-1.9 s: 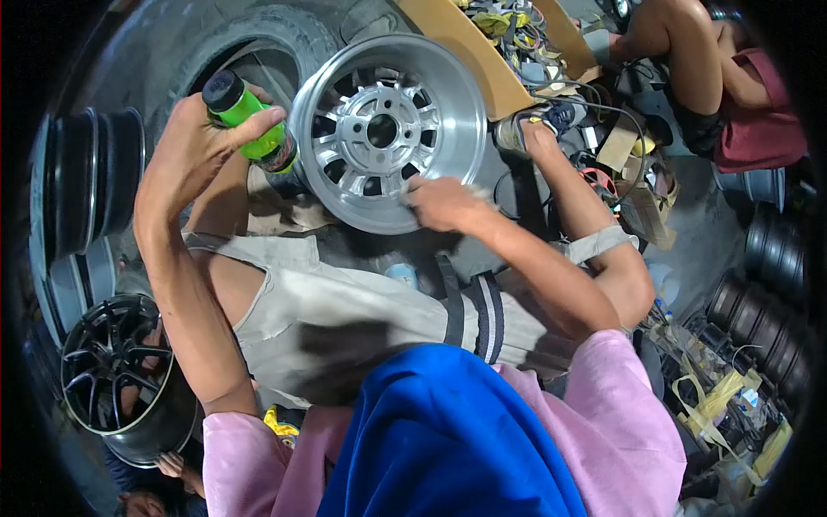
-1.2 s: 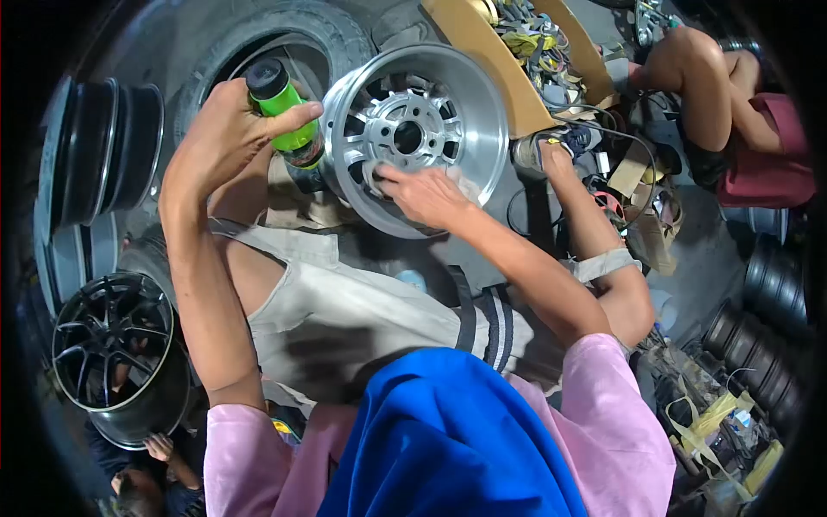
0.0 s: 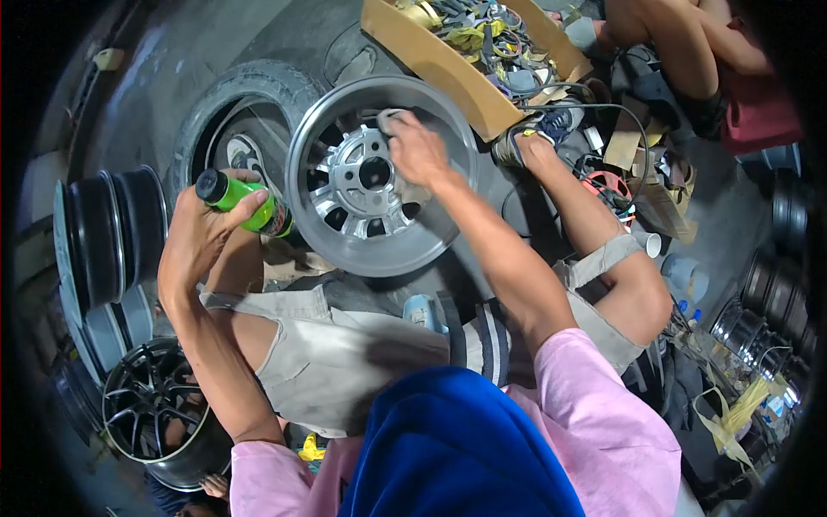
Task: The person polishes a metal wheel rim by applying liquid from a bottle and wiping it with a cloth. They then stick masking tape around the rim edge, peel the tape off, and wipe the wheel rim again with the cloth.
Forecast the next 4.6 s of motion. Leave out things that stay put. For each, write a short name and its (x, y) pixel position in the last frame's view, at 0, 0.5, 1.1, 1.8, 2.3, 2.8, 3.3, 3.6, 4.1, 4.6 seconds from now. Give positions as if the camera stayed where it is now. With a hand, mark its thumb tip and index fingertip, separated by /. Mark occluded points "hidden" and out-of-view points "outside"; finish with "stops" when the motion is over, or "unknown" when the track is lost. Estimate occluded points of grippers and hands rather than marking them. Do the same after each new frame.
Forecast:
green plastic bottle with black cap: (246, 204) (255, 179) (251, 179) (239, 179) (198, 226) (149, 268) (152, 299) (149, 303) (157, 273) (162, 267)
beige polishing cloth: (393, 127) (381, 128) (337, 162) (404, 121) (429, 255) (421, 256) (392, 96) (417, 251) (441, 127) (459, 214)
left hand: (260, 193)/(252, 186) (266, 175)/(256, 171) (262, 175)/(250, 171) (251, 169)/(243, 166) (211, 212)/(203, 207) (151, 252)/(151, 244) (159, 279)/(149, 267) (144, 277)/(147, 272) (161, 254)/(163, 250) (167, 247)/(169, 244)
right hand: (395, 139)/(386, 128) (380, 149)/(370, 136) (355, 201)/(338, 180) (421, 147)/(403, 131) (414, 245)/(408, 241) (402, 248)/(409, 243) (423, 104)/(397, 105) (419, 279)/(410, 251) (444, 94)/(424, 92) (469, 222)/(435, 205)

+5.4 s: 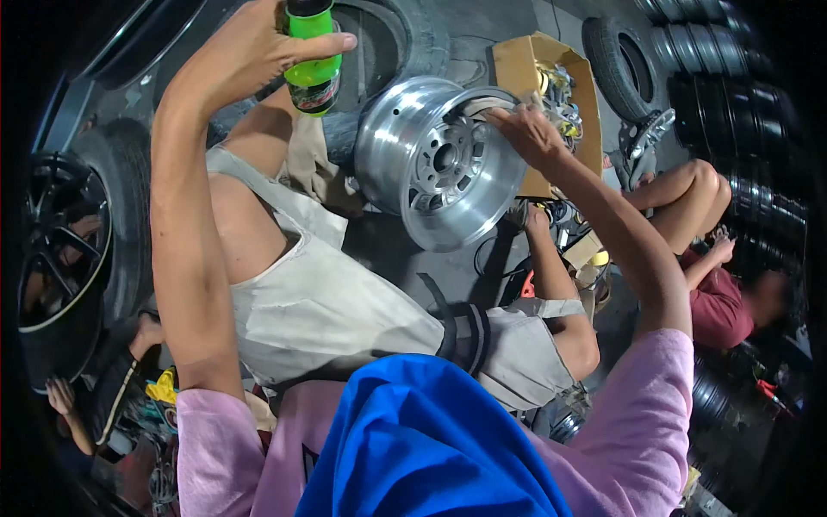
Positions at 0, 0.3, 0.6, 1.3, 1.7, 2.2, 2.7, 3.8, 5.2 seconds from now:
silver metal wheel rim: (442, 160) (442, 160) (442, 160) (442, 160) (442, 160) (442, 160) (442, 160) (482, 180) (480, 188)
green plastic bottle with black cap: (311, 54) (293, 48) (298, 45) (545, 217) (488, 287) (478, 284) (479, 277) stops
beige polishing cloth: (491, 109) (471, 223) (456, 251) (586, 276) (586, 285) (578, 271) (573, 262) (572, 247) (621, 305)
left hand: (339, 50)/(315, 39) (316, 43)/(296, 34) (335, 26)/(313, 27) (585, 253)/(580, 221) (496, 304)/(503, 285) (481, 300)/(494, 281) (547, 154)/(536, 132) (530, 225)/(520, 214) (624, 285)/(637, 273)
right hand: (518, 128)/(493, 113) (469, 253)/(469, 233) (464, 236)/(450, 210) (602, 267)/(600, 257) (594, 279)/(595, 269) (570, 281)/(575, 272) (564, 276)/(570, 266) (569, 254)/(574, 246) (625, 316)/(631, 301)

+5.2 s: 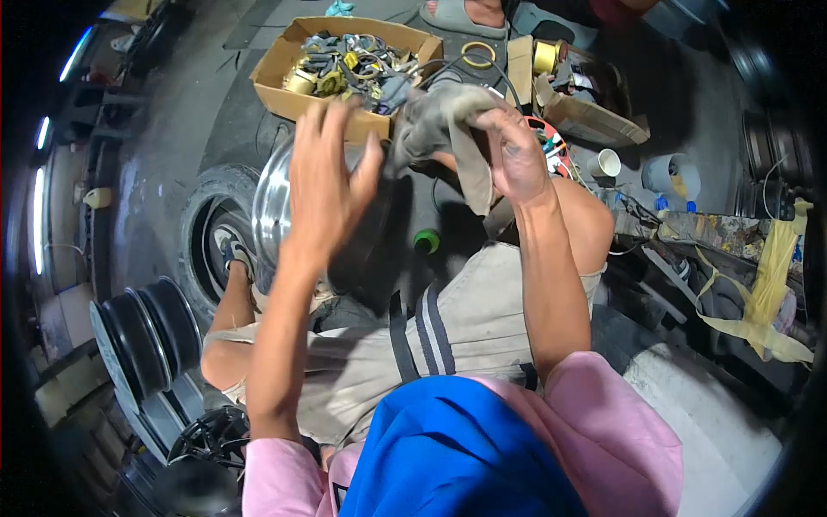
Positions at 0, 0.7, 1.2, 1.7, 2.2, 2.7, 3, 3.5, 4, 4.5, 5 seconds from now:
green plastic bottle with black cap: (426, 242) (426, 249) (413, 268) (413, 268) (406, 262) (382, 290) (189, 370) (247, 385) (301, 393) hidden hidden
beige polishing cloth: (446, 129) (446, 223) (443, 241) (446, 245) (440, 238) (432, 238) (450, 247) (445, 247) (426, 245) (427, 245) (436, 222)
left hand: (373, 136)/(362, 107) (432, 267)/(425, 243) (408, 294)/(399, 280) (397, 287)/(396, 277) (402, 284)/(397, 273) (389, 311)/(391, 279) (215, 375)/(186, 337) (255, 379)/(252, 378) (310, 389)/(297, 380) (180, 372)/(184, 371) (259, 235)/(262, 244)
right hand: (482, 120)/(453, 102) (434, 222)/(421, 208) (430, 236)/(423, 245) (433, 242)/(433, 252) (425, 232)/(424, 239) (412, 231)/(413, 238) (430, 243)/(436, 239) (439, 245)/(444, 240) (426, 255)/(431, 244) (425, 248)/(424, 239) (420, 211)/(422, 189)

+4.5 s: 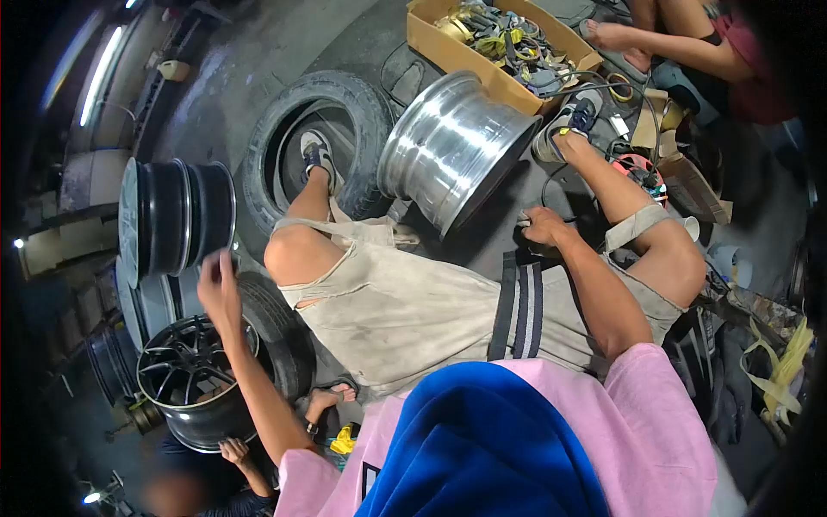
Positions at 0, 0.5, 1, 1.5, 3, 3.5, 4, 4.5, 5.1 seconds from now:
silver metal wheel rim: (456, 153) (455, 158) (459, 160) (469, 172) (491, 184) (472, 158) (492, 153) (477, 174) (479, 136)
beige polishing cloth: (527, 230) (554, 212) (487, 198) (454, 202) (455, 128) (477, 238) (432, 156) (469, 147) (454, 118)
left hand: (225, 254)/(228, 255) (404, 142)/(394, 154) (430, 191)/(422, 187) (438, 223)/(436, 207) (447, 243)/(446, 230) (434, 226)/(428, 199) (463, 250)/(459, 240) (417, 174)/(419, 199) (441, 231)/(426, 219)
right hand: (526, 232)/(525, 224) (546, 196)/(552, 178) (493, 220)/(483, 185) (465, 231)/(454, 197) (417, 117)/(427, 115) (488, 242)/(478, 225) (447, 183)/(427, 147) (430, 131)/(435, 123) (416, 98)/(419, 91)

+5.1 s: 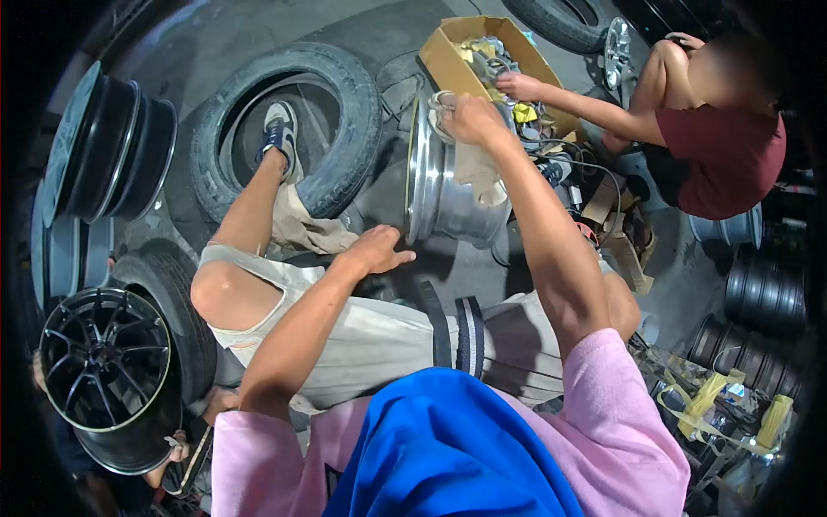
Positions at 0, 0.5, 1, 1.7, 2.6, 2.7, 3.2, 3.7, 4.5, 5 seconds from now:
silver metal wheel rim: (459, 171) (462, 167) (455, 204) (454, 162) (445, 212) (446, 216) (452, 191) (454, 173) (455, 185) (453, 183)
beige polishing cloth: (470, 155) (444, 159) (439, 236) (434, 217) (453, 190) (439, 197) (455, 165) (435, 176) (435, 187) (458, 160)
left hand: (412, 256)/(395, 238) (398, 251)/(399, 245) (413, 241)/(411, 237) (409, 181)/(414, 169) (407, 182)/(399, 199) (406, 159)/(402, 190) (407, 186)/(379, 214) (416, 143)/(399, 174) (404, 179)/(400, 204) (409, 169)/(381, 198)
right hand: (445, 123)/(446, 116) (453, 183)/(439, 152) (447, 272)/(430, 246) (442, 253)/(429, 229) (436, 168)/(438, 154) (439, 220)/(429, 183) (438, 129)/(441, 120) (439, 210)/(432, 176) (434, 229)/(430, 195) (444, 129)/(444, 119)

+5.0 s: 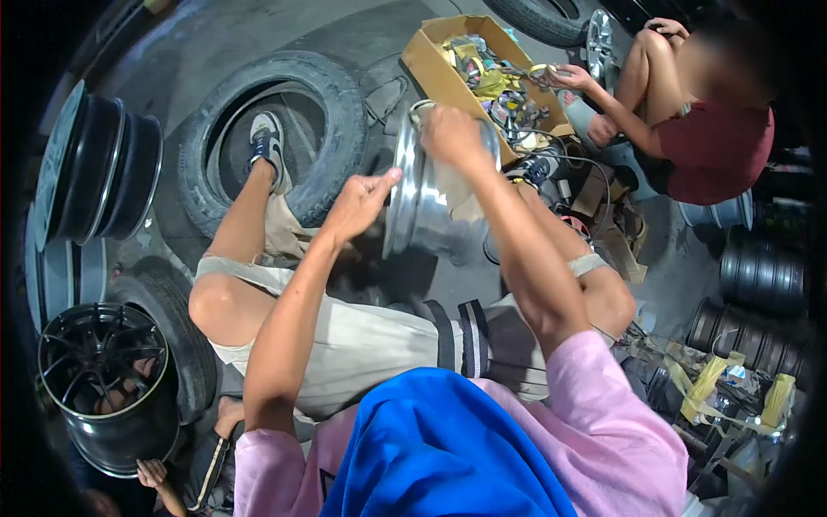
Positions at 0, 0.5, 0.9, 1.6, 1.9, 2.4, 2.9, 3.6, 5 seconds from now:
silver metal wheel rim: (442, 185) (439, 179) (433, 176) (376, 174) (377, 177) (377, 182) (372, 181) (367, 176) (381, 164)
beige polishing cloth: (446, 162) (421, 280) (467, 287) (450, 275) (452, 226) (408, 227) (432, 216) (403, 227) (405, 179)
left hand: (397, 174)/(370, 204) (400, 133)/(392, 153) (404, 106)/(385, 114) (307, 121)/(307, 131) (308, 123)/(308, 133) (310, 125)/(313, 132) (302, 126)/(304, 138) (296, 123)/(298, 135) (318, 105)/(321, 122)
right hand: (430, 132)/(429, 121) (420, 287)/(421, 280) (473, 273)/(475, 272) (451, 258)/(453, 253) (456, 224)/(457, 214) (393, 239)/(388, 233) (398, 227)/(393, 222) (394, 236)/(380, 225) (389, 196)/(376, 183)

